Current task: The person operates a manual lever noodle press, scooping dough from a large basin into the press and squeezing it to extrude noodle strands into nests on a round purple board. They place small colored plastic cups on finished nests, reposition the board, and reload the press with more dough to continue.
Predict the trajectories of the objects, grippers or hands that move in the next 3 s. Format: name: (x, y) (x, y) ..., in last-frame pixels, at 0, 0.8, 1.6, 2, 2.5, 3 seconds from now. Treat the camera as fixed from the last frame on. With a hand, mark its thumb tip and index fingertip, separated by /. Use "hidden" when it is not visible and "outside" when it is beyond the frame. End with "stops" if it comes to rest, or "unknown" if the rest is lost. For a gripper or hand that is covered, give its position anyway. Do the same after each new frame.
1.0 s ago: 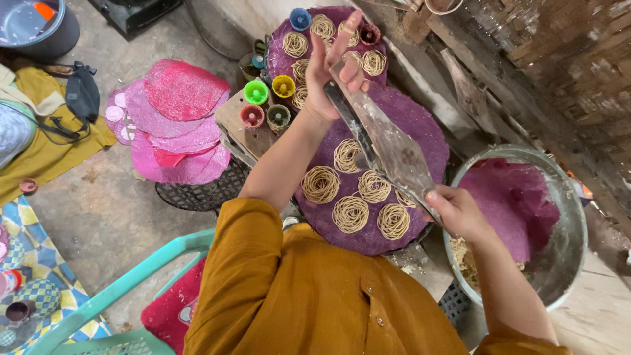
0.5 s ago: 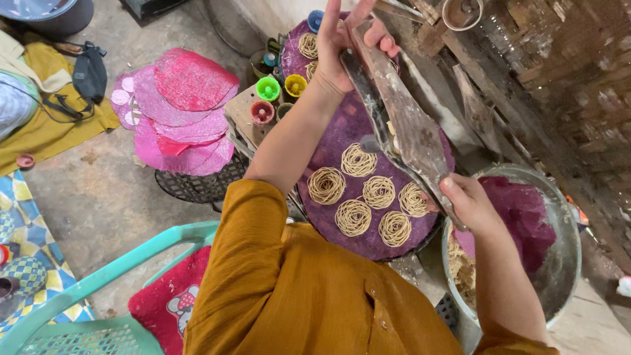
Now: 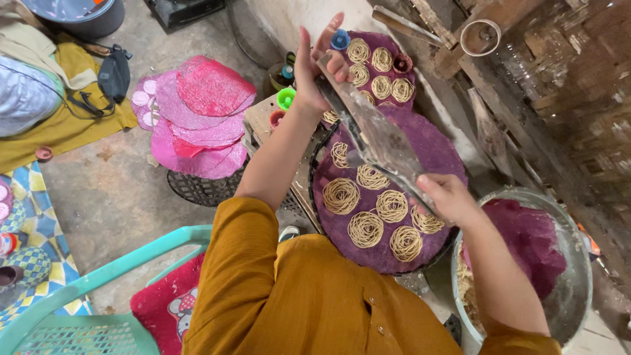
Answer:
wooden noodle press: (379, 141) (358, 133) (425, 138) (482, 188) (521, 341) (508, 302)
left hand: (298, 26)/(340, 10) (262, 14)/outside (353, 82)/(371, 68) (443, 193)/(447, 184) (489, 308)/(492, 301) (501, 306)/(516, 285)
right hand: (419, 176)/(411, 186) (398, 180)/(396, 167) (447, 197)/(429, 193) (501, 221)/(487, 209) (563, 350)/(577, 347) outside

